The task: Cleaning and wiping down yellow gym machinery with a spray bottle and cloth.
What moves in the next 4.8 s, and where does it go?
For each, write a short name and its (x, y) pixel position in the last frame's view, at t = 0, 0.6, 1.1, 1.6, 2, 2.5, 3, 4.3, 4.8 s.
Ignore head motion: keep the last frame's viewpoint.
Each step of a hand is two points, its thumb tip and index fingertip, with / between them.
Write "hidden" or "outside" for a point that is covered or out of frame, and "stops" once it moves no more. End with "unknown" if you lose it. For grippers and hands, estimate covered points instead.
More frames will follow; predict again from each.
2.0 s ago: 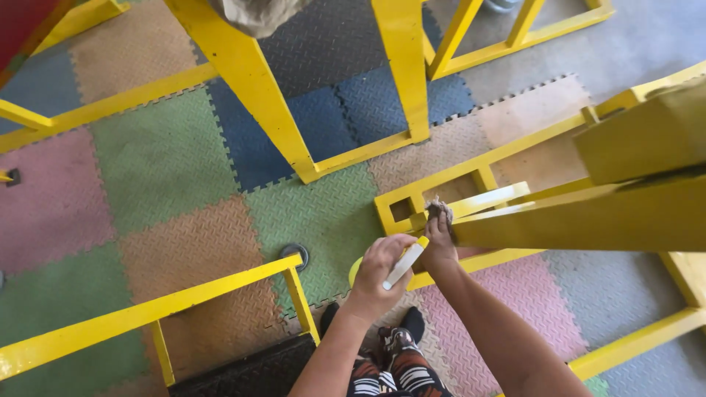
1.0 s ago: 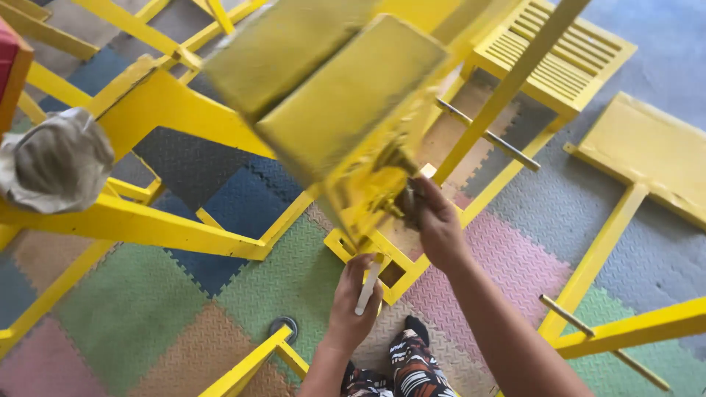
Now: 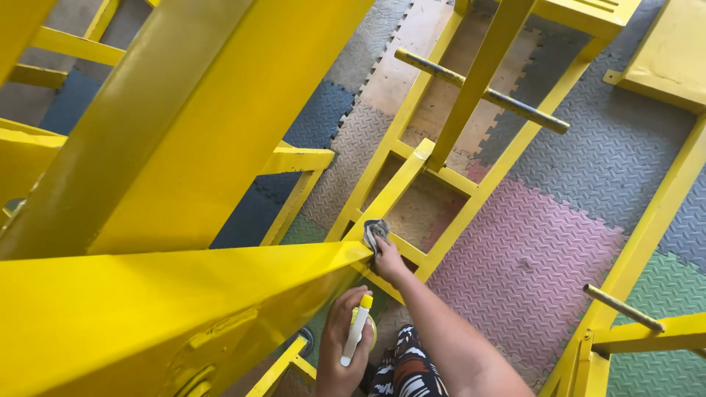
yellow spray bottle with white trigger head: (359, 330) outside outside outside outside outside outside outside outside
dirty gray-brown cloth: (375, 233) (360, 276) (259, 319) outside (277, 291) (163, 186) (310, 197) outside (359, 134)
left hand: (368, 323)/(365, 292) outside/(334, 368) outside outside outside outside outside/(233, 389) outside outside
right hand: (378, 252)/(374, 235) (353, 295)/(353, 275) (269, 337)/(255, 278) outside/(313, 382) (305, 345)/(272, 322) (241, 261)/(144, 173) (357, 219)/(315, 178) outside (384, 183)/(347, 104)

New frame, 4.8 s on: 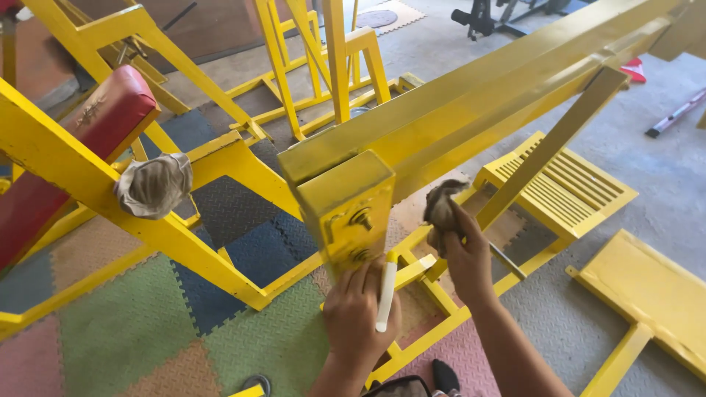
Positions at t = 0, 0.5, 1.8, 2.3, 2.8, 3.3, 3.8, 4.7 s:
yellow spray bottle with white trigger head: (385, 296) (425, 250) (444, 201) (450, 207) (448, 219) (441, 218) (457, 197) (543, 143)
dirty gray-brown cloth: (443, 212) (389, 190) (525, 111) (532, 124) (435, 203) (447, 166) (501, 138) (554, 114)
left hand: (389, 285)/(382, 258) (428, 241)/(419, 215) (443, 190)/(430, 149) (451, 193)/(431, 150) (455, 208)/(429, 156) (448, 208)/(427, 154) (455, 194)/(434, 148) (541, 141)/(533, 98)
right hand: (446, 231)/(443, 201) (410, 209)/(388, 200) (541, 122)/(523, 110) (519, 139)/(539, 112) (444, 229)/(439, 210) (456, 200)/(449, 187) (520, 151)/(499, 147) (546, 133)/(567, 106)

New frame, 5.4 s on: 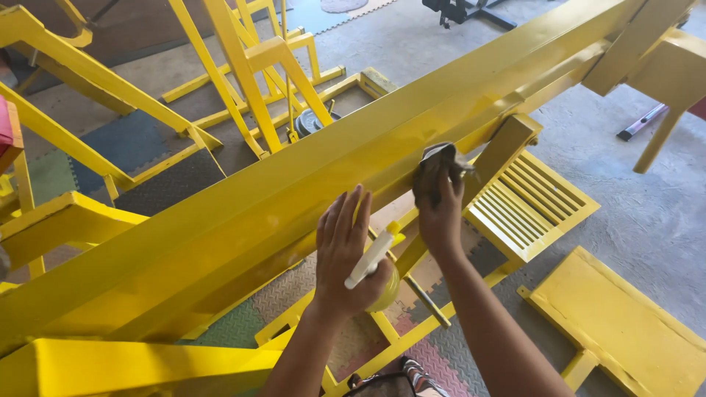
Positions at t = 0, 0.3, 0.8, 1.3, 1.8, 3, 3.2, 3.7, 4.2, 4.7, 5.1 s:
yellow spray bottle with white trigger head: (377, 270) (308, 288) (288, 299) (297, 294) (391, 286) (428, 262) (423, 271) (404, 287) (431, 291) (448, 286) (484, 272)
dirty gray-brown cloth: (439, 171) (391, 201) (323, 246) (398, 231) (476, 175) (502, 175) (477, 199) (426, 273) (418, 288) (473, 339) (498, 272)
left hand: (383, 256)/(364, 193) (316, 286)/(298, 229) (298, 291)/(269, 230) (306, 280)/(287, 232) (395, 276)/(392, 255) (433, 259)/(440, 238) (427, 268)/(433, 247) (409, 285)/(415, 265) (436, 289)/(440, 271) (454, 286)/(460, 265) (486, 261)/(497, 241)
right hand: (422, 195)/(442, 164) (375, 223)/(392, 195) (316, 282)/(312, 258) (410, 248)/(396, 226) (476, 205)/(464, 181) (494, 203)/(516, 174) (455, 219)/(486, 193) (407, 283)/(433, 269) (415, 310)/(412, 296) (470, 352)/(468, 350) (514, 281)/(501, 265)

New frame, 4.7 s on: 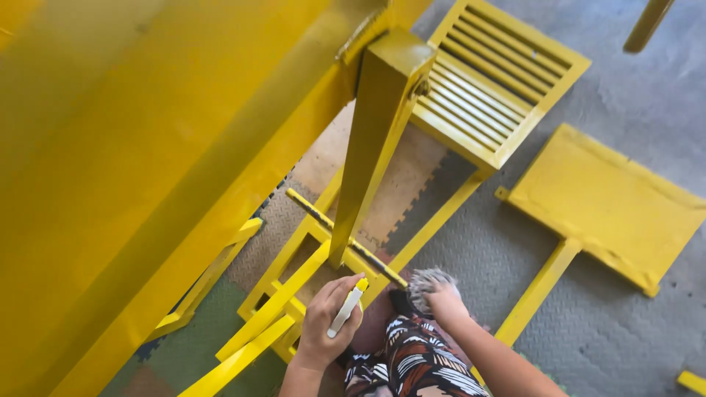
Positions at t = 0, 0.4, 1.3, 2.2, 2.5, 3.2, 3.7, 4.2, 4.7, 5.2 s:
yellow spray bottle with white trigger head: (347, 309) (366, 315) (336, 328) (387, 166) (420, 149) (427, 146) (414, 169) (415, 168) (421, 147) (425, 157)
dirty gray-brown cloth: (430, 288) (429, 242) (428, 241) outside outside outside (425, 15) outside outside outside
left hand: (356, 304)/(361, 275) (369, 296)/(380, 266) (352, 311)/(364, 279) (392, 136)/(392, 99) (431, 117)/(437, 81) (424, 118)/(449, 86) (425, 140)/(454, 107) (427, 132)/(454, 92) (427, 120)/(450, 92) (435, 132)/(457, 104)
right hand: (427, 304)/(426, 300) (447, 252)/(432, 230) (452, 278)/(439, 220) outside outside outside (423, 66)/(411, 35) outside (471, 4)/outside outside

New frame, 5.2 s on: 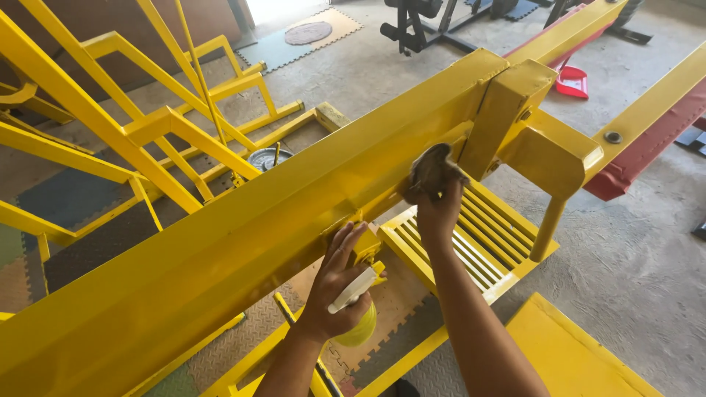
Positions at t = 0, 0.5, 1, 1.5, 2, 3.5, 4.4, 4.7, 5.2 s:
yellow spray bottle with white trigger head: (354, 308) (348, 309) (372, 297) (436, 208) (426, 203) (420, 211) stops
dirty gray-brown cloth: (431, 172) (388, 226) (474, 270) (495, 114) (478, 192) (490, 172) (490, 163) (554, 101) (544, 166)
left hand: (364, 292)/(381, 278) (358, 290)/(371, 273) (381, 277)/(385, 256) (447, 193)/(448, 166) (439, 180)/(439, 160) (436, 187)/(442, 159) (431, 188)/(436, 163) stops
right hand: (425, 194)/(443, 166) (385, 242)/(380, 216) (476, 284)/(485, 251) (493, 139)/(492, 112) (491, 199)/(487, 192) (502, 165)/(487, 160) (486, 190)/(505, 156) (547, 125)/(557, 83) (543, 197)/(539, 168)

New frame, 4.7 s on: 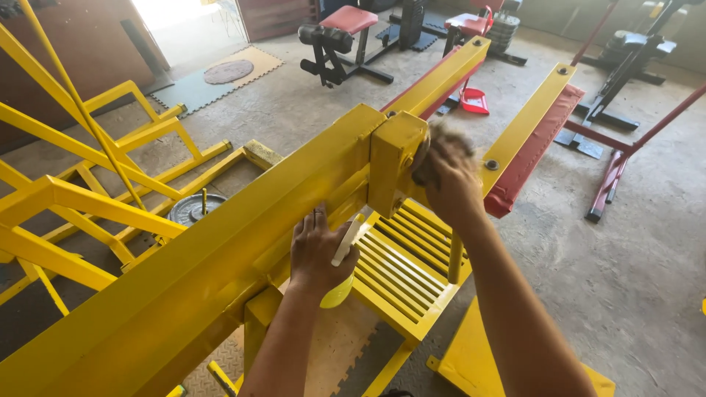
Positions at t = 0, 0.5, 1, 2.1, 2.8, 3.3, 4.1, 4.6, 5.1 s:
dirty gray-brown cloth: (440, 152) (444, 209) (457, 198) (438, 213) (403, 246) (406, 185) (385, 165) (407, 243) (428, 148)
right hand: (439, 173)/(439, 136) (448, 237)/(439, 212) (458, 243)/(435, 208) (444, 248)/(442, 217) (406, 257)/(402, 238) (398, 221)/(396, 191) (382, 203)/(373, 175) (425, 263)/(410, 249) (412, 177)/(429, 145)

